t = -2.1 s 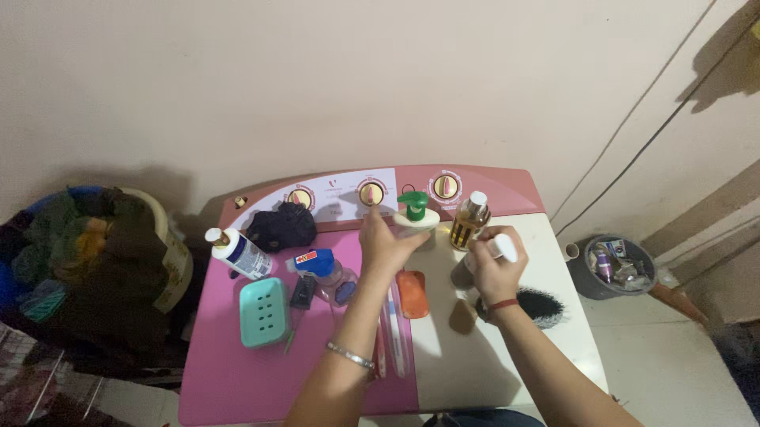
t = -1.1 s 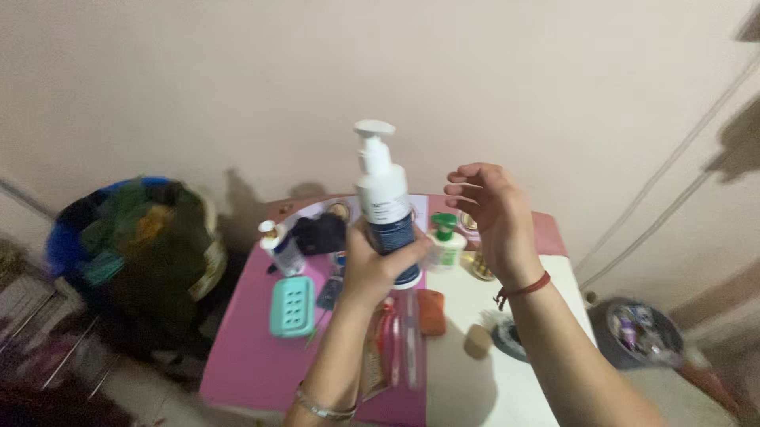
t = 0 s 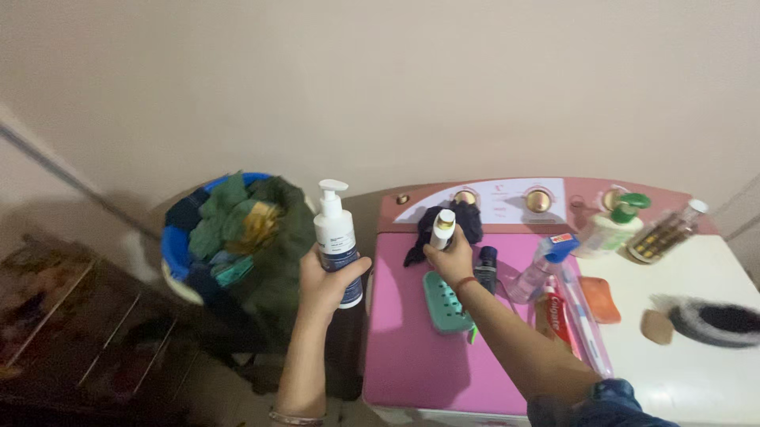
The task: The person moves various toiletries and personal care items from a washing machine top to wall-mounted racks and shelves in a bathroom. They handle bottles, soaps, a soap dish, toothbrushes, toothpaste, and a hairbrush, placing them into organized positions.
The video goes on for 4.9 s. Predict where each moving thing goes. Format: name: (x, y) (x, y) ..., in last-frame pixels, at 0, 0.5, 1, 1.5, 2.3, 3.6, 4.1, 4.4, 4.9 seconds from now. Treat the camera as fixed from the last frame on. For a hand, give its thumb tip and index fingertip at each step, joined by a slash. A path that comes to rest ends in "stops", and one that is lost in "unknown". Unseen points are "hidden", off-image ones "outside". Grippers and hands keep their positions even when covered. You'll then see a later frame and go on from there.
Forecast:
white and navy pump bottle: (338, 249) (463, 219) outside hidden hidden hidden hidden hidden hidden
white Dove bottle with gold cap: (442, 232) (598, 191) outside hidden hidden hidden hidden hidden hidden
left hand: (364, 261)/(351, 250) (490, 258)/(492, 216) outside unknown
right hand: (427, 247)/(439, 228) (584, 194)/(598, 159) outside unknown

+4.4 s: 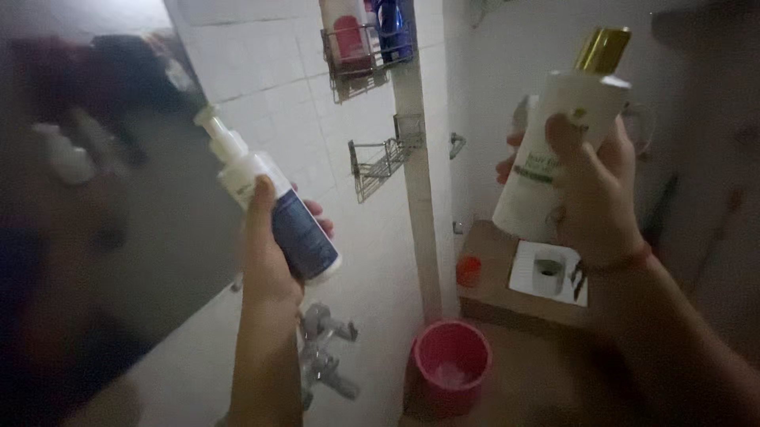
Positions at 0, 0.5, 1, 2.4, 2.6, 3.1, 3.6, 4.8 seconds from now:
white and navy pump bottle: (280, 210) (344, 145) (413, 155) (408, 165) (410, 158) (410, 158) hidden hidden
white Dove bottle with gold cap: (560, 145) (456, 118) (444, 148) (417, 150) (419, 148) (419, 148) hidden hidden
left hand: (261, 183)/(293, 191) (365, 152)/(349, 141) (427, 179)/(411, 155) (408, 171)/(385, 156) (381, 161)/(361, 155) (242, 230)/(149, 133) unknown
right hand: (553, 126)/(550, 101) (449, 126)/(456, 101) (442, 159)/(448, 138) (425, 159)/(434, 156) (425, 146)/(438, 134) (308, 232)/(370, 130) unknown

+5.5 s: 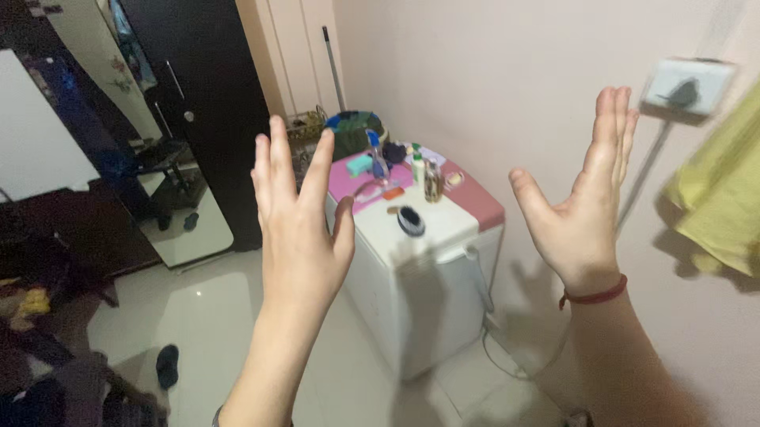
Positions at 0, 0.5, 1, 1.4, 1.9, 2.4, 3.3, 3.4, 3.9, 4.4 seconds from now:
handwash bottle with green pump: (418, 168) (418, 168) (418, 168) (418, 168) (451, 178) (465, 177) (588, 274) (611, 315) outside hidden
striped clear bottle with silver cap: (433, 181) (433, 181) (433, 181) (433, 181) (463, 184) (468, 177) (433, 402) outside hidden hidden
left hand: (345, 203)/(328, 134) (332, 130)/(321, 91) (386, 129)/(382, 99) (424, 161)/(416, 137) (447, 185)/(452, 157) (466, 176)/(469, 166) (547, 251)/(604, 240) (562, 286)/(635, 280) outside unknown
right hand: (516, 173)/(610, 96) (441, 114)/(481, 64) (457, 132)/(499, 103) (454, 180)/(503, 169) (453, 201)/(497, 191) (463, 192)/(488, 189) (439, 388)/(451, 424) outside unknown

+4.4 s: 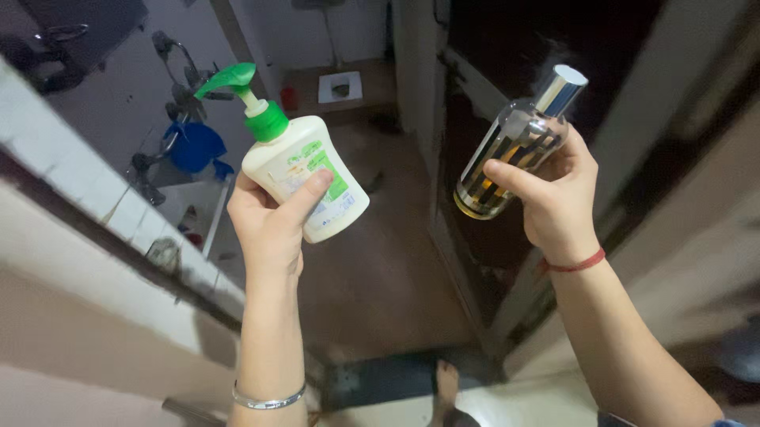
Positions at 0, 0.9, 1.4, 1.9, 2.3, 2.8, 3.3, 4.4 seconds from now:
handwash bottle with green pump: (303, 176) (236, 5) outside outside outside outside outside outside
striped clear bottle with silver cap: (514, 152) outside outside outside outside outside outside (170, 8)
left hand: (324, 174)/(289, 142) outside outside outside outside outside outside outside
right hand: (493, 164)/(520, 126) outside outside outside outside (165, 3)/outside outside (172, 4)/(176, 10)

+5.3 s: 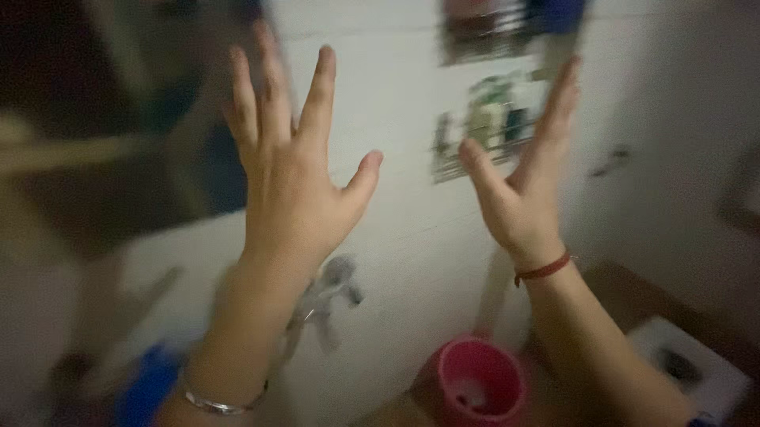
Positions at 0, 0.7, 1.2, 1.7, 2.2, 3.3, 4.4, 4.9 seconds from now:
right hand: (463, 146)/(569, 77) outside unknown

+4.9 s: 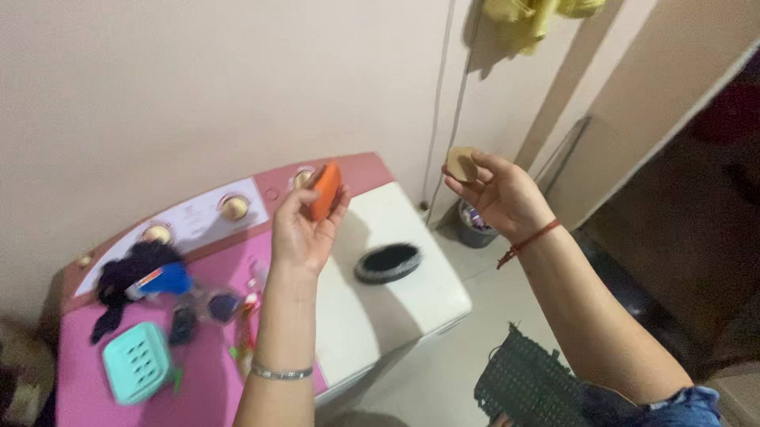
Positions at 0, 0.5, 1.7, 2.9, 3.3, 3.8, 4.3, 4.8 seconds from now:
orange soap bar: (324, 191) (595, 108) outside outside outside outside outside outside
small tan soap bar: (462, 164) outside outside outside outside outside outside hidden
left hand: (309, 191)/(319, 174) (555, 102)/(602, 87) outside outside outside outside outside outside
right hand: (478, 154)/(460, 155) outside outside outside outside outside outside outside

